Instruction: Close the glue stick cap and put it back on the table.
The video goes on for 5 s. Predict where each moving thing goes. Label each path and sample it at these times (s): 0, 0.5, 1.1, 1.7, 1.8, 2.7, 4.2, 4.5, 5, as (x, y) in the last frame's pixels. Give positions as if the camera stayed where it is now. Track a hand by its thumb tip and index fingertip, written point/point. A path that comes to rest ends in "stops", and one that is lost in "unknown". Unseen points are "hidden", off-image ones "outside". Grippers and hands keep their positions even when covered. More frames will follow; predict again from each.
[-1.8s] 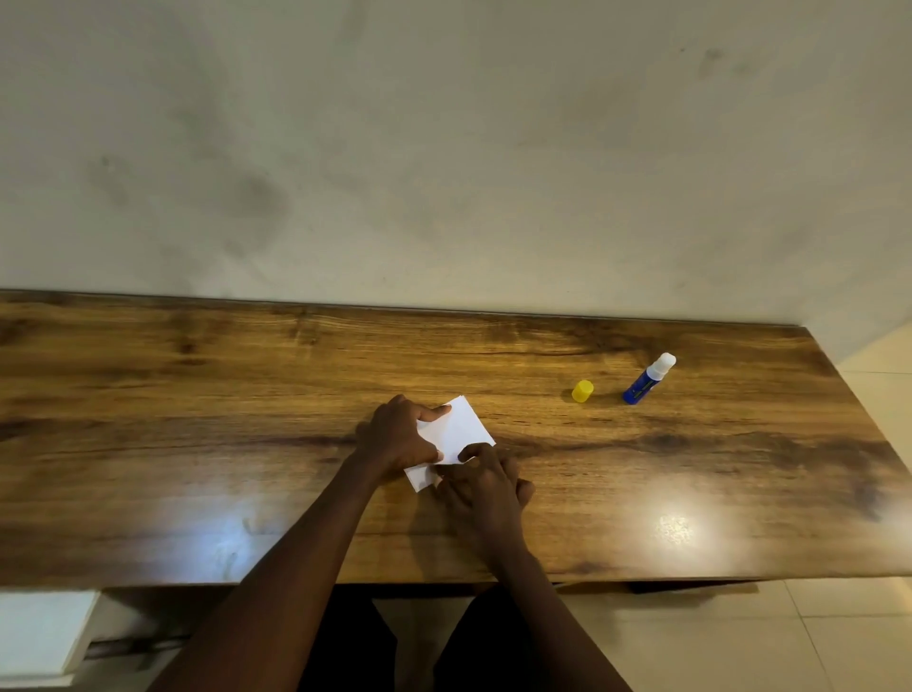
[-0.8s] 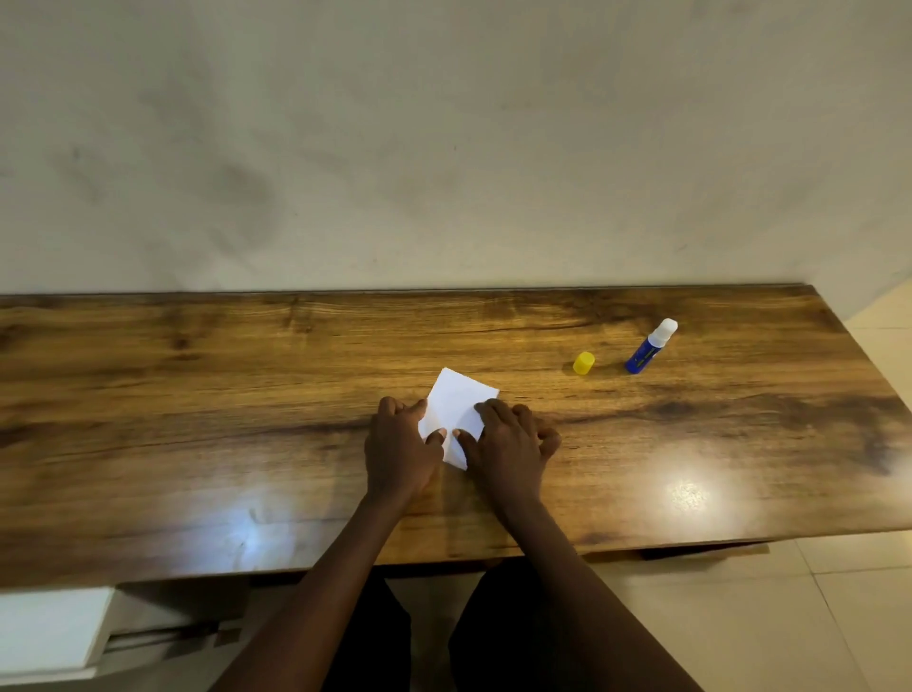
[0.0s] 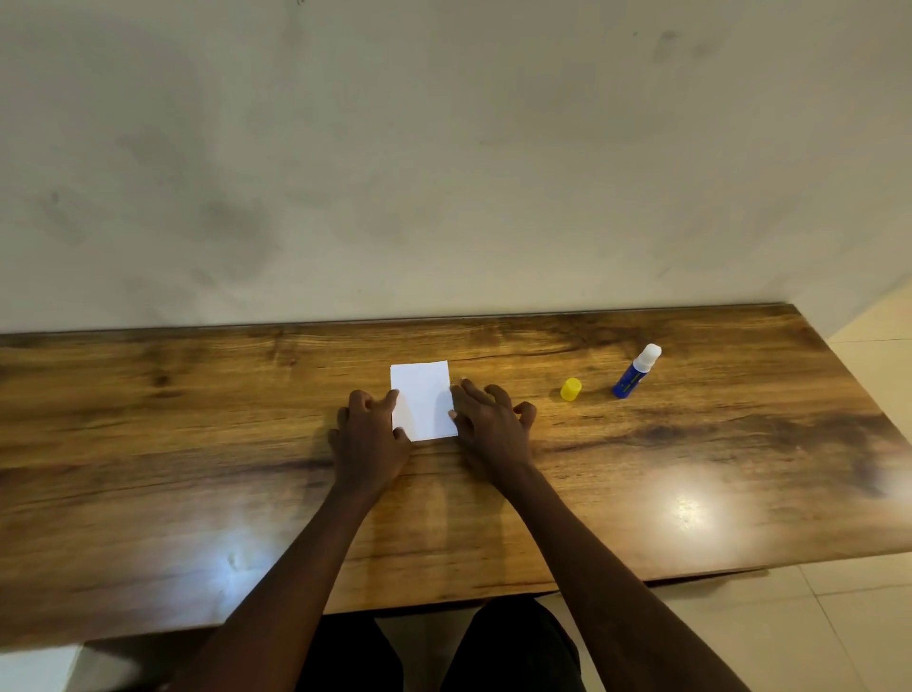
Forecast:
blue glue stick: (637, 371) (637, 371) (639, 373) (504, 153) (456, 97) outside hidden hidden hidden
yellow glue stick cap: (570, 390) (570, 390) (567, 382) (414, 115) (347, 11) hidden hidden hidden hidden
left hand: (397, 422)/(387, 382) (533, 403)/(510, 366) (576, 381)/(572, 372) (499, 123)/(452, 127) (457, 36)/(391, 36) unknown
right hand: (459, 412)/(456, 382) (621, 396)/(656, 385) (628, 376)/(639, 362) (481, 158)/(477, 157) (428, 111)/(425, 106) outside unknown

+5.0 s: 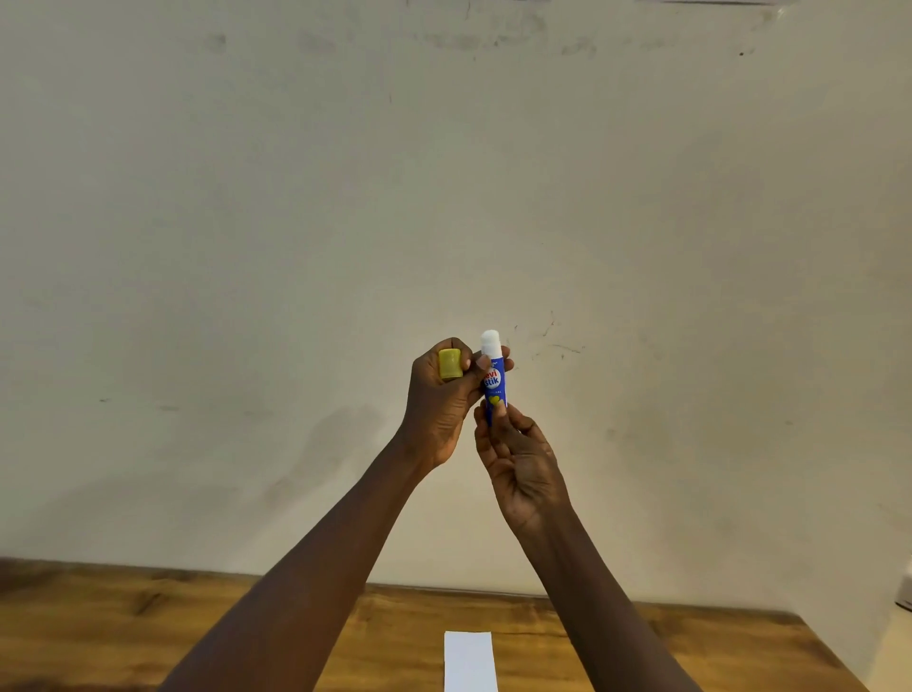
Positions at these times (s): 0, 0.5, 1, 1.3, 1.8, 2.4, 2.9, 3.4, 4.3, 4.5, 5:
yellow glue stick cap: (450, 362) (445, 360) (444, 366) (446, 363) (448, 364) (450, 367) (446, 372) (454, 364) (482, 349) (485, 353) (492, 355)
left hand: (486, 359)/(475, 372) (481, 356)/(464, 371) (481, 361)/(466, 374) (480, 359)/(468, 371) (483, 359)/(470, 370) (489, 363)/(477, 373) (484, 366)/(475, 376) (491, 362)/(484, 368) (476, 338)/(500, 344) (479, 344)/(504, 353) (488, 347)/(512, 365)
right hand: (492, 410)/(494, 403) (499, 402)/(478, 403) (508, 400)/(474, 411) (500, 401)/(482, 402) (493, 412)/(490, 404) (520, 402)/(485, 405) (516, 403)/(489, 406) (508, 413)/(515, 400) (502, 419)/(509, 406) (502, 420)/(510, 406) (505, 421)/(516, 410)

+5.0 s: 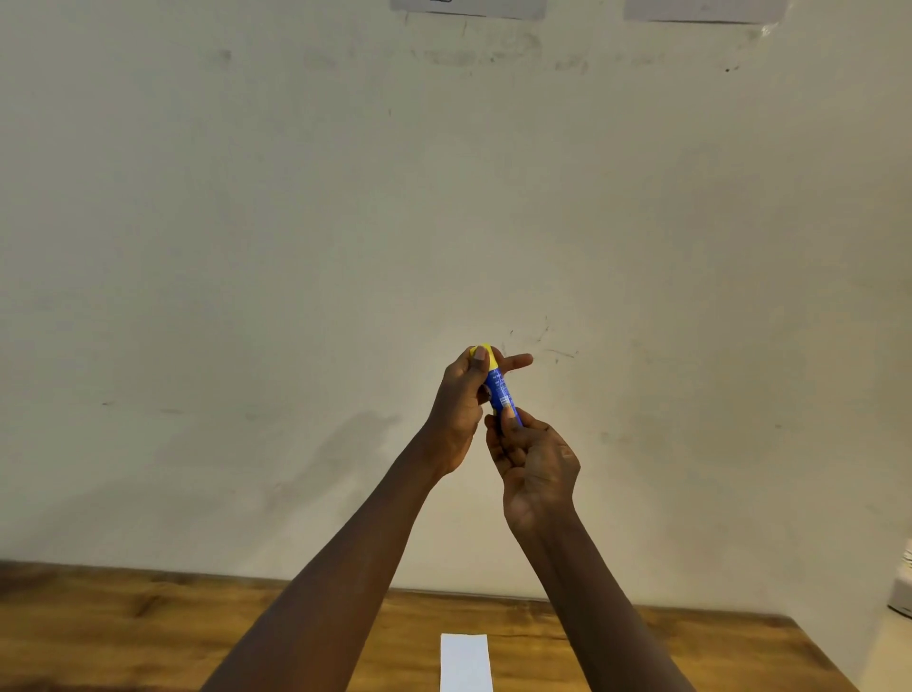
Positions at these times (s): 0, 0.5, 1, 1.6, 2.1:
blue glue stick: (500, 392) (505, 403) (506, 461) (555, 580) (574, 622)
yellow glue stick cap: (486, 358) (504, 361) (506, 423) (557, 557) (577, 605)
left hand: (482, 351)/(505, 368) (499, 352)/(522, 377) (504, 418)/(527, 421) (471, 546)/(477, 537) (418, 642)/(414, 624)
right hand: (498, 422)/(509, 411) (510, 420)/(497, 417) (504, 467)/(499, 465) (546, 591)/(556, 579) (565, 633)/(576, 620)

